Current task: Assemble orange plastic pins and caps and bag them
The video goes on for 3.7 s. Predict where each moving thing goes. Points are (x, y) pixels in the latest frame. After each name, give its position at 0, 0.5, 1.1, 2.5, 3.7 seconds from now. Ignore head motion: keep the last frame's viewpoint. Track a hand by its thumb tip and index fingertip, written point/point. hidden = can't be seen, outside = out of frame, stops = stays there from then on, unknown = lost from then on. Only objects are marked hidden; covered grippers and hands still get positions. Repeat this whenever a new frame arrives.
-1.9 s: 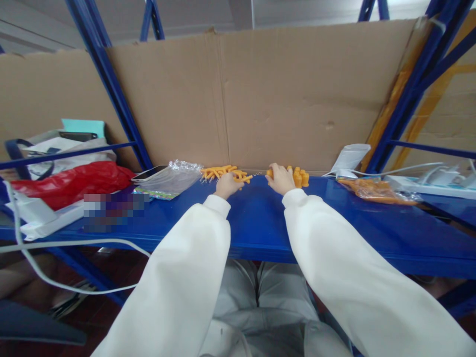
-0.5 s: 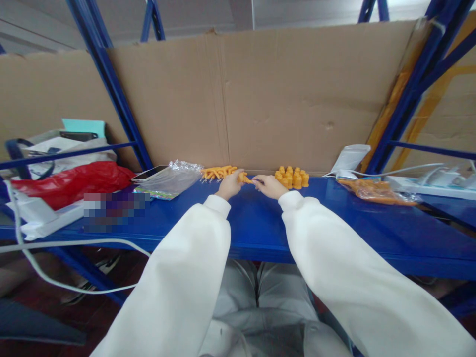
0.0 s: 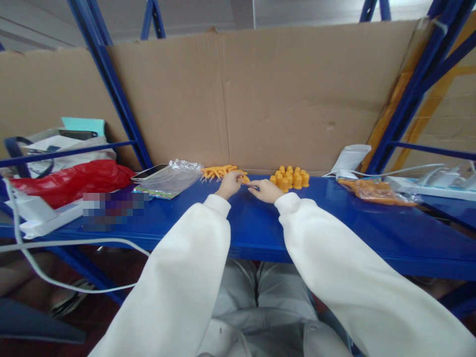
left hand: (238, 179)/(246, 175) (241, 179)/(246, 174) (241, 180)/(246, 175) (241, 186)/(247, 186) (248, 191)/(249, 184)
right hand: (249, 189)/(242, 184) (252, 184)/(251, 177) (250, 180)/(249, 178) (250, 186)/(246, 185) (330, 173)/(332, 170)

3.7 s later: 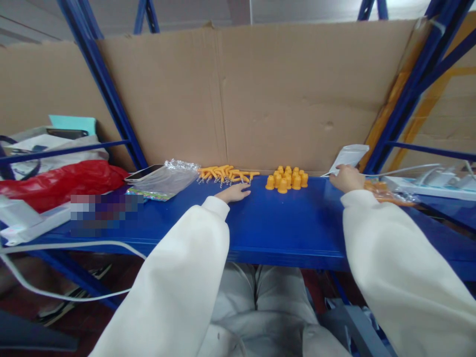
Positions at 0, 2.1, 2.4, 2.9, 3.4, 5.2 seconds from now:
clear plastic bag with colorful header: (379, 191) (373, 183) (367, 153) (259, 158) (246, 170) hidden
right hand: (332, 173)/(334, 170) (367, 180)/(367, 178) (352, 163)/(354, 158) (271, 149)/(273, 157) (261, 181)/(261, 172) (277, 158)/(275, 168)

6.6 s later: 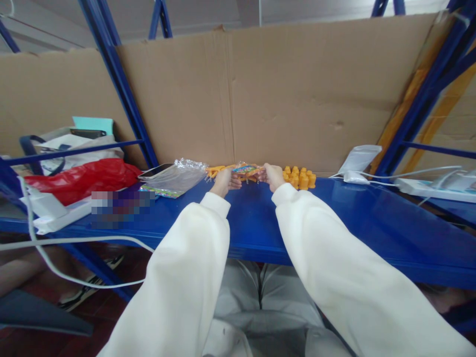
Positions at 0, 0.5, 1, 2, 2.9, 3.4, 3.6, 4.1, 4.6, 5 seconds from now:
clear plastic bag with colorful header: (246, 172) (247, 169) (247, 166) (246, 174) (249, 168) (247, 162) (244, 160) (246, 159) (248, 166) (247, 172)
left hand: (234, 167)/(237, 170) (238, 160)/(243, 164) (242, 160)/(243, 157) unknown
right hand: (261, 166)/(259, 166) (262, 164)/(263, 169) (260, 157)/(259, 164) (265, 162)/(260, 169) (261, 154)/(258, 160) (261, 150)/(255, 154) (259, 147)/(253, 152) (259, 149)/(262, 163) (261, 156)/(262, 164) (265, 159)/(267, 165)

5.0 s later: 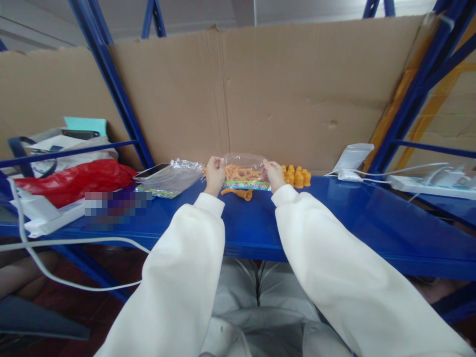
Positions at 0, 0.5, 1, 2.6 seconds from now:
right hand: (262, 159)/(264, 165) (256, 162)/(264, 168) (255, 170)/(261, 171) (265, 160)/(269, 165)

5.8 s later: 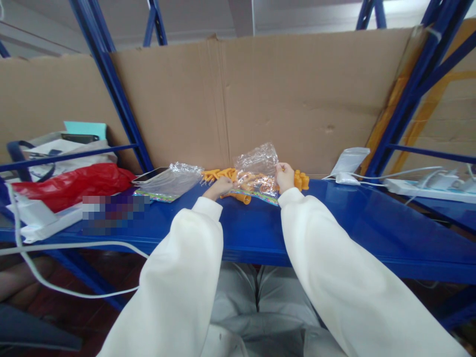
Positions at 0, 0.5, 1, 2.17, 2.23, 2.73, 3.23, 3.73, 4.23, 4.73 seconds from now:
clear plastic bag with colorful header: (256, 173) (252, 180) (254, 183) (248, 189) (248, 189) (253, 181) (263, 173) (273, 162) (224, 152) (175, 179)
right hand: (274, 162)/(273, 165) (268, 163)/(272, 171) (268, 162)/(269, 170) (260, 166)/(263, 173) (260, 165)/(263, 173) (269, 163)/(270, 171) (282, 154)/(279, 163) (296, 159)/(292, 158) (281, 156)/(282, 155) (277, 159)/(279, 158)

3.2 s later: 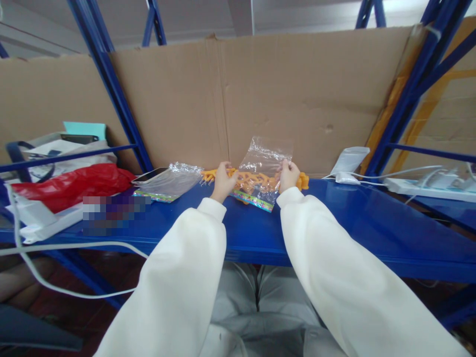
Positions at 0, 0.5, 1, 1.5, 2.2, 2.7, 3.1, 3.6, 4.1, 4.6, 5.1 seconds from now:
clear plastic bag with colorful header: (263, 173) (273, 161) (224, 152) (174, 179) stops
curved orange plastic piece: (237, 195) (237, 195) (237, 195) (237, 195) (237, 195) (237, 195) (237, 195) (237, 195) (236, 193) (235, 190) (252, 180)
left hand: (236, 172)/(232, 164) (248, 191)/(270, 173) (207, 170)/(227, 156) (157, 183)/(172, 186) (188, 188)/(188, 188) unknown
right hand: (282, 154)/(278, 163) (296, 158)/(291, 158) (280, 156)/(281, 155) (276, 159)/(279, 158) (276, 159)/(278, 159) (276, 161)/(277, 160) (277, 162)/(277, 162) (266, 176)/(265, 177) (260, 189)/(255, 188) (259, 190)/(256, 187) (259, 176)/(260, 175)

